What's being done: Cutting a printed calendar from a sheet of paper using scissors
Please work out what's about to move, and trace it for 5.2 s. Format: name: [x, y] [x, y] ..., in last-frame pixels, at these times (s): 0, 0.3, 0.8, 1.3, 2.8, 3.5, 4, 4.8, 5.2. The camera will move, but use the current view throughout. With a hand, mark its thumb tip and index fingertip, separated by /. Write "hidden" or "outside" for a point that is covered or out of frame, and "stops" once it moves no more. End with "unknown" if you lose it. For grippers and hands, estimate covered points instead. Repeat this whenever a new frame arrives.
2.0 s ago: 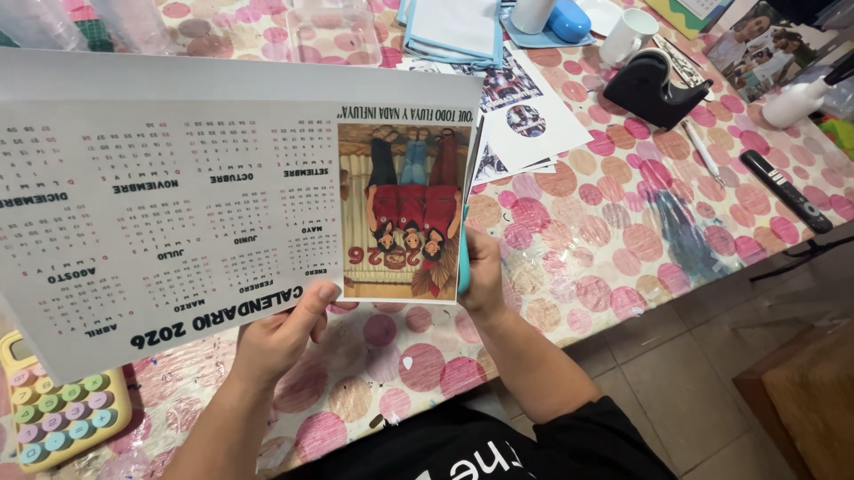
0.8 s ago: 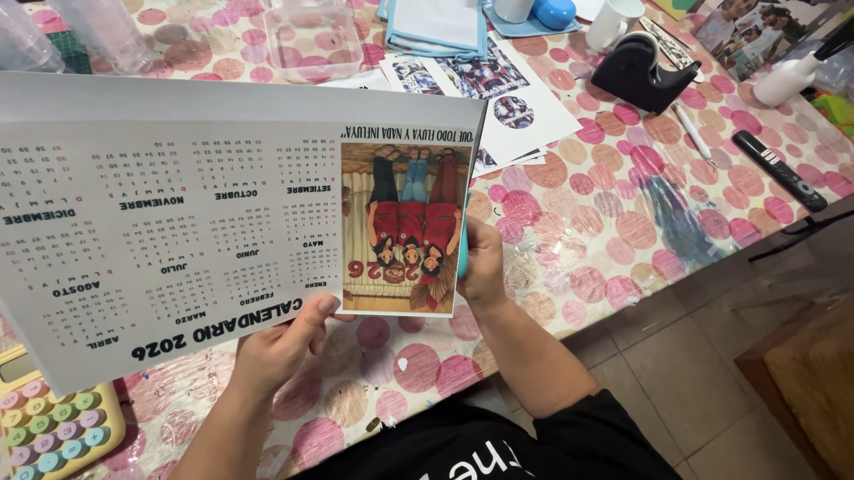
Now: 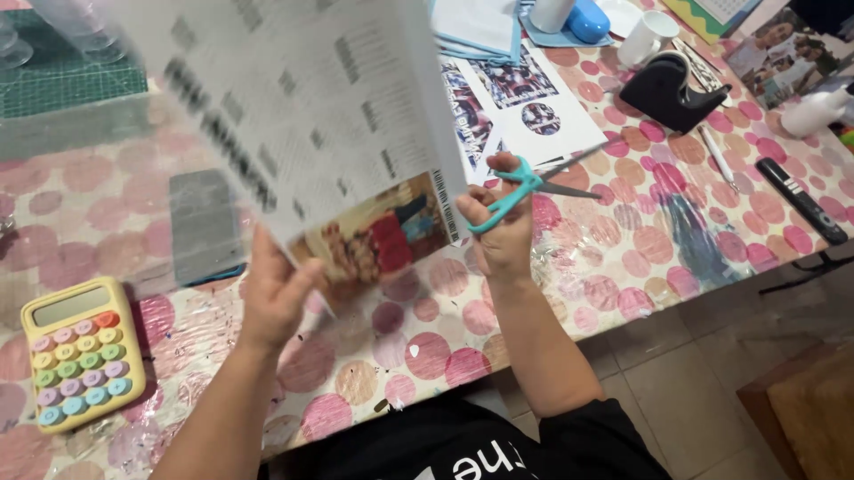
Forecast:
printed 2026 calendar sheet: [320, 113] [385, 87] [291, 98] [246, 17] [281, 34] [278, 35] [282, 35] stops
turquoise-handled scissors: [534, 183] [559, 191] [492, 201] [420, 213] [432, 211] stops
left hand: [316, 261]/[291, 207] [358, 284]/[250, 191] [364, 238]/[347, 240] [352, 177]/[342, 213] [363, 193]/[351, 225] [366, 194]/[355, 224] [367, 196]/[356, 225] [368, 200]/[360, 226] [369, 203]/[360, 227]
right hand: [457, 200]/[500, 159] [480, 185]/[527, 162] [434, 222]/[452, 180] [405, 256]/[402, 257] [415, 254]/[412, 259] [417, 254]/[413, 258] stops

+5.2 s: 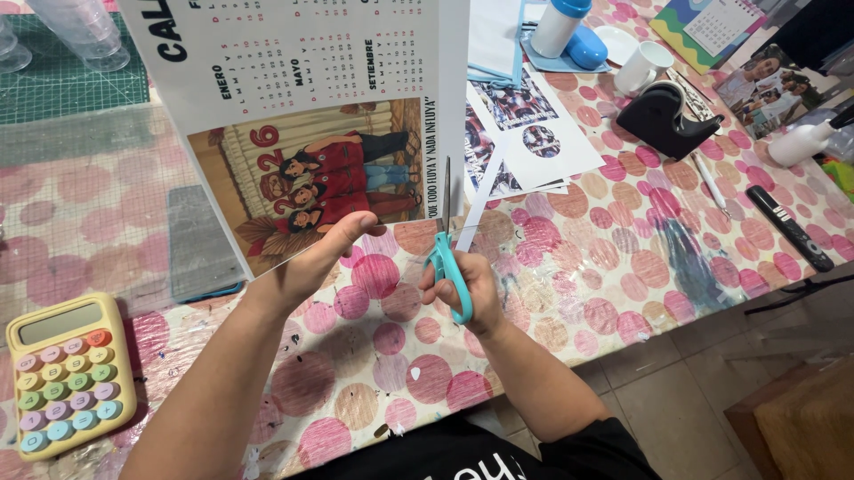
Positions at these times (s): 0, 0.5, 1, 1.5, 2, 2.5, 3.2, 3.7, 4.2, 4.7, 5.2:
printed 2026 calendar sheet: [302, 61] [301, 63] [302, 63] [298, 62] [297, 62] [332, 78] [349, 91] [361, 98] [370, 102] [385, 114] [390, 120]
turquoise-handled scissors: [443, 240] [443, 240] [443, 240] [443, 239] [442, 238] [460, 236] [471, 231] [477, 229] [482, 227] [493, 226] [499, 230]
left hand: [377, 228]/[367, 251] [378, 229]/[370, 252] [379, 231]/[372, 252] [377, 233]/[372, 254] [378, 235]/[374, 255] [398, 249]/[394, 266] [404, 257]/[401, 274] [410, 265]/[407, 282] [417, 270]/[415, 286] [423, 281]/[422, 295] [427, 283]/[426, 298]
right hand: [432, 282]/[421, 285] [431, 283]/[420, 286] [430, 281]/[422, 285] [423, 280]/[422, 288] [419, 276]/[424, 289] [434, 267]/[435, 280] [440, 262]/[440, 276] [442, 264]/[443, 271] [444, 265]/[451, 264] [455, 260]/[460, 247] [457, 256]/[464, 254]

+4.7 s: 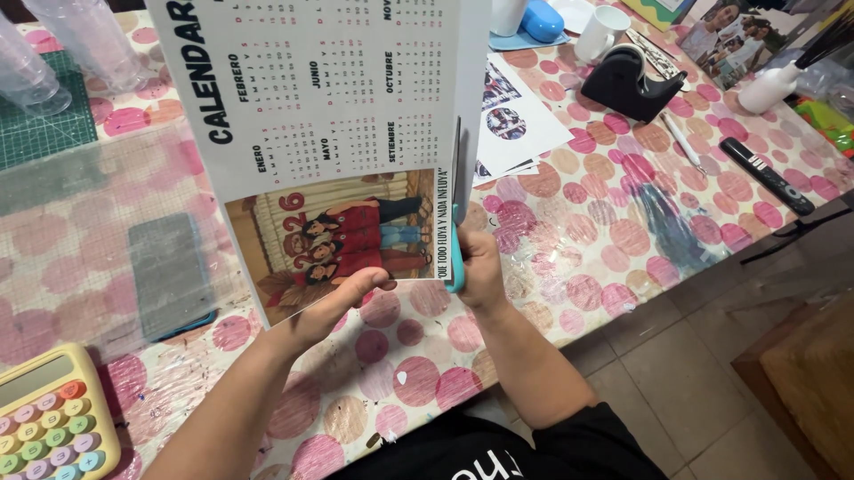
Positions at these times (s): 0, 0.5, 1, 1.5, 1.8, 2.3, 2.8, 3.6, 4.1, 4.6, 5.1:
printed 2026 calendar sheet: [331, 117] [337, 123] [337, 122] [341, 126] [356, 133] [352, 133] [354, 131] [360, 136] [382, 146] [380, 146] [396, 155]
turquoise-handled scissors: [456, 216] [460, 220] [461, 218] [465, 221] [472, 222] [471, 215] [470, 215] [480, 208] [493, 206] [492, 205] [504, 198]
left hand: [395, 281]/[398, 295] [399, 282]/[401, 297] [397, 282]/[397, 297] [401, 284]/[402, 297] [405, 292]/[406, 304] [403, 289]/[407, 300] [406, 292]/[410, 302] [406, 296]/[408, 303] [414, 307]/[410, 317] [406, 312]/[410, 313] [398, 312]/[413, 331]
right hand: [423, 256]/[426, 242] [421, 252]/[429, 249] [422, 256]/[426, 251] [424, 253]/[428, 244] [432, 246]/[435, 239] [431, 250]/[434, 241] [427, 246]/[432, 241] [432, 235]/[443, 240] [450, 230]/[451, 225] [449, 229]/[452, 221] [467, 225]/[464, 213]

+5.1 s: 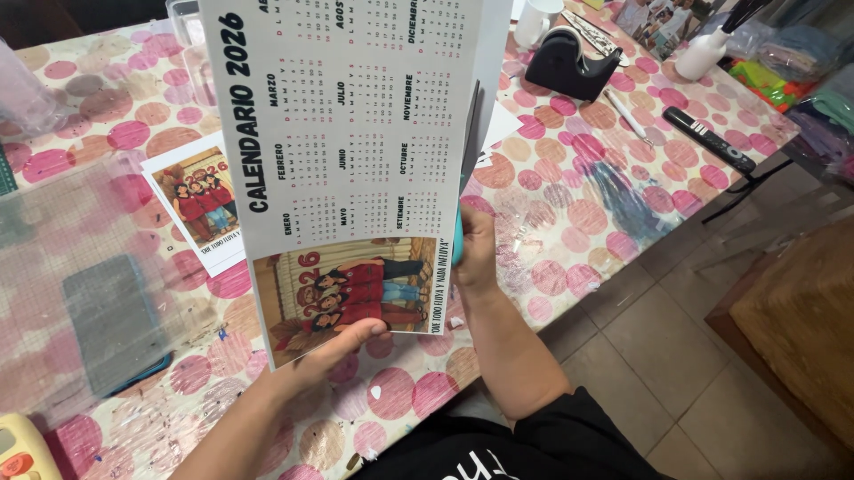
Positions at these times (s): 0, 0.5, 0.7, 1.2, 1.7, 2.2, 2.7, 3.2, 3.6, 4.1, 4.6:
printed 2026 calendar sheet: [346, 168] [351, 169] [363, 175] [361, 174] [380, 179] [380, 178] [389, 182] [371, 171] [348, 192] [212, 220] [42, 200]
turquoise-handled scissors: [460, 197] [464, 195] [472, 190] [471, 186] [485, 177] [485, 173] [493, 164] [501, 134] [541, 155] [466, 204] [367, 240]
left hand: [370, 327]/[389, 344] [374, 326]/[380, 347] [375, 335]/[387, 351] [374, 330]/[390, 346] [375, 336]/[399, 346] [379, 332]/[394, 347] [389, 332]/[402, 340] [384, 324]/[367, 313] [243, 334]/[273, 293] [340, 259]/[333, 259] [224, 243]/[248, 252]
right hand: [427, 229]/[423, 218] [431, 222]/[429, 217] [443, 214]/[437, 208] [437, 216]/[434, 199] [452, 202]/[447, 196] [447, 203]/[448, 192] [457, 190]/[455, 180] [478, 164]/[475, 176] [472, 165]/[502, 130] [387, 224]/[421, 184] [357, 288]/[358, 287]

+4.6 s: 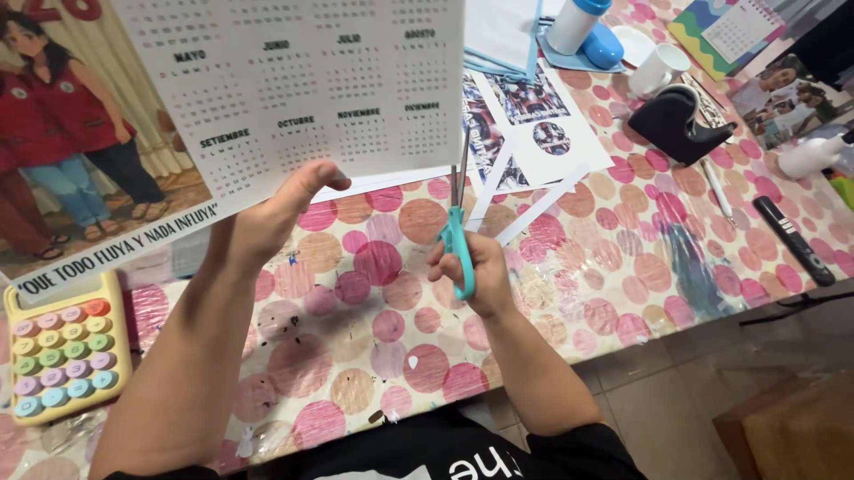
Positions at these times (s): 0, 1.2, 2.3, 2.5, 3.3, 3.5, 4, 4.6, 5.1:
printed 2026 calendar sheet: [213, 80] [237, 90] [236, 90] [236, 90] [233, 91] [233, 91] [249, 98] [254, 105] [273, 112]
turquoise-handled scissors: [455, 216] [463, 212] [465, 214] [464, 214] [461, 213] [462, 213] [471, 211] [474, 212] [482, 233]
left hand: [338, 172]/[351, 189] [353, 184]/[356, 197] [350, 187]/[355, 200] [349, 187]/[355, 201] [350, 188]/[354, 204] [348, 188]/[353, 204] [352, 197]/[360, 217] [362, 205]/[366, 221] [366, 213]/[373, 228]
right hand: [435, 256]/[428, 257] [444, 251]/[434, 256] [447, 253]/[436, 257] [448, 253]/[436, 258] [437, 250]/[437, 260] [436, 249]/[438, 261] [443, 244]/[442, 258] [445, 241]/[445, 256] [453, 238]/[452, 253]

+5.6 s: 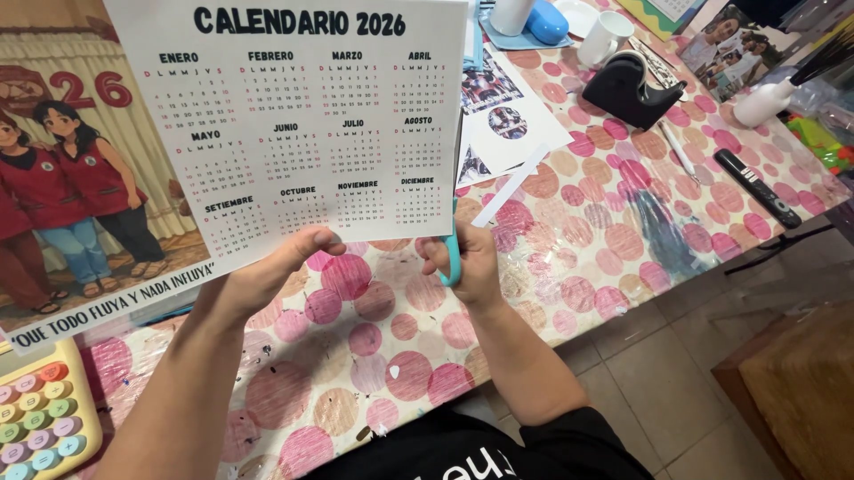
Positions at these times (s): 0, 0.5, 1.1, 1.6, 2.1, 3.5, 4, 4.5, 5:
printed 2026 calendar sheet: [223, 147] [231, 152] [247, 157] [258, 163] [264, 167] [282, 165] [279, 146] [123, 131] [75, 223]
turquoise-handled scissors: [454, 227] [458, 227] [466, 223] [473, 225] [475, 232] [482, 238] [531, 171] [525, 162] [487, 137]
left hand: [337, 236]/[346, 251] [335, 236]/[347, 254] [332, 247]/[353, 260] [337, 254]/[356, 267] [344, 258]/[360, 274] [347, 266]/[366, 278] [360, 233]/[358, 243] [208, 164]/[217, 187] [129, 206]/[179, 228]
right hand: [421, 241]/[423, 250] [421, 242]/[424, 245] [430, 246]/[430, 239] [433, 238]/[434, 223] [438, 232]/[436, 221] [455, 224]/[447, 222] [508, 190]/[473, 200] [511, 186]/[470, 191] [446, 166]/[436, 171]

